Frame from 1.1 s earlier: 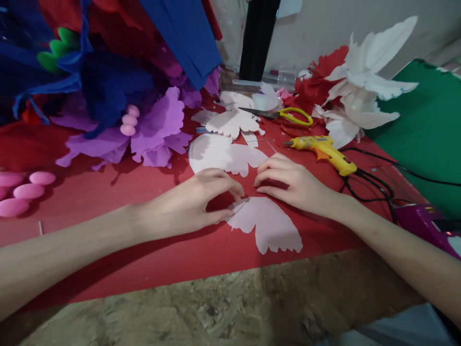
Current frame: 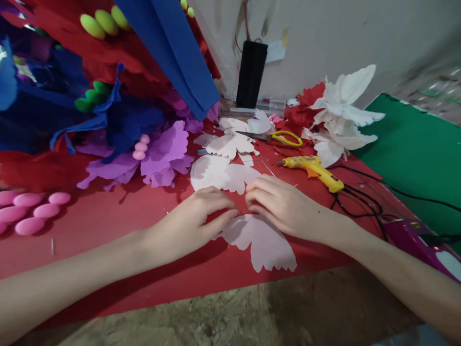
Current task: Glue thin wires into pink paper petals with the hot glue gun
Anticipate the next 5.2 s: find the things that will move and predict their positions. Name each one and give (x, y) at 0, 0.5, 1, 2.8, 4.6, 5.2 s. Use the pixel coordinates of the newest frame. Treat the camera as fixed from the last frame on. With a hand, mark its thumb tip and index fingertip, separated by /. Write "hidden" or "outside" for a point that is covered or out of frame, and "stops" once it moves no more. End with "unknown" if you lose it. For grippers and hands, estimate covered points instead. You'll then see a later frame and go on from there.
pink paper wing petal (base layer): (261, 239) (261, 239) (261, 239) (261, 239) (261, 239) (244, 229)
thin wire: (238, 217) (234, 209) (249, 247) (230, 196) (235, 222) (244, 210)
left hand: (235, 212)/(239, 224) (226, 214)/(232, 222) (239, 249)/(246, 265) (226, 190)/(223, 205) (224, 197)/(224, 195) (237, 214)/(246, 205)
right hand: (249, 205)/(250, 211) (240, 211)/(239, 218) (280, 143)/(272, 140) unknown

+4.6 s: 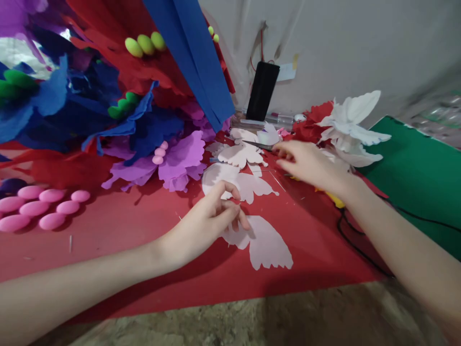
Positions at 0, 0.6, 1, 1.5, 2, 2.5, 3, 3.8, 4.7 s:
thin wire: (249, 231) (257, 219) (255, 222) (252, 226) (251, 228) (247, 234) (251, 239) (251, 234) (248, 234)
left hand: (238, 205)/(238, 203) (250, 222)/(258, 214) (253, 248)/(266, 219) (246, 229)/(256, 207) (245, 237)/(249, 235) (241, 235)/(259, 212) (243, 235)/(252, 226) (251, 249)/(256, 213) (253, 257)/(255, 212)

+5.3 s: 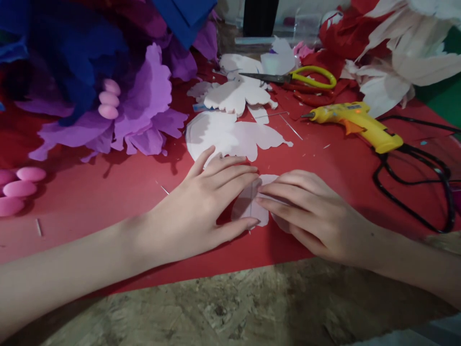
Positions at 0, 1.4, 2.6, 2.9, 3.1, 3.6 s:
short wire offcut: (251, 231) (251, 231) (250, 244) (258, 247) (265, 244) (258, 238)
left hand: (257, 219)/(259, 180) (254, 223)/(258, 191) (244, 212)/(258, 192) (246, 213)/(257, 192) stops
right hand: (279, 215)/(259, 206) (280, 215)/(258, 206) (278, 269)/(257, 260) (288, 267)/(262, 264) (286, 250)/(272, 257) (280, 260)/(263, 243)

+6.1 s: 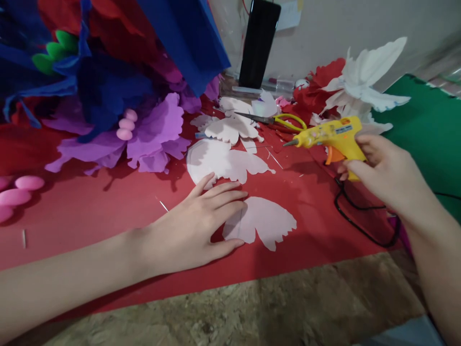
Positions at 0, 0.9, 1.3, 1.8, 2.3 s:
yellow hot glue gun: (337, 136) (303, 188) (299, 188) (299, 190) (306, 188)
right hand: (343, 162)/(340, 146) (284, 216)/(308, 193) (283, 214)/(308, 201) (285, 213)/(302, 203) (291, 207)/(308, 197)

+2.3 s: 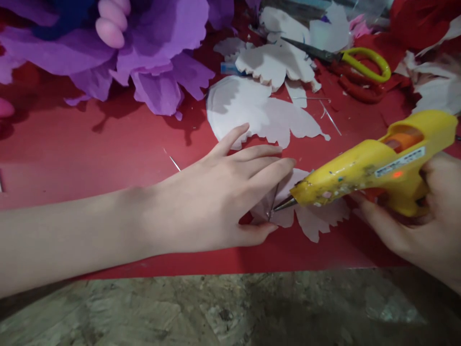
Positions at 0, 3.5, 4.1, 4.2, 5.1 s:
yellow hot glue gun: (385, 164) (393, 165) (402, 149) (401, 157) (404, 143)
left hand: (267, 216)/(285, 185) (274, 217)/(267, 204) (271, 215)/(270, 202) (272, 219)/(276, 199) (271, 219)/(267, 204)
right hand: (353, 189)/(384, 178) (332, 198)/(387, 177) (340, 188)/(394, 165) (340, 192)/(395, 172) (336, 182)/(396, 158)

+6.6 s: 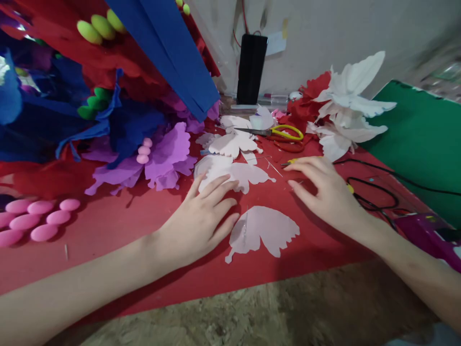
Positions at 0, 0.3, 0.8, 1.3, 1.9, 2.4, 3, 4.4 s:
pink paper wing petal (top layer): (236, 174) (234, 172) (251, 146) (256, 160) (255, 183) (242, 219) (268, 224) (273, 231)
left hand: (234, 213)/(237, 213) (231, 208)/(235, 193) (222, 193)/(231, 169) (243, 221)/(257, 221) (251, 217)/(249, 215) (231, 213)/(224, 218) (227, 203)/(237, 205) (227, 231)/(235, 242)
right hand: (292, 179)/(286, 173) (243, 189)/(236, 177) (252, 139)/(252, 141) (259, 151)/(263, 154) (258, 174)/(262, 171) (255, 138)/(235, 181) (251, 208)/(254, 213) (254, 217)/(257, 221)

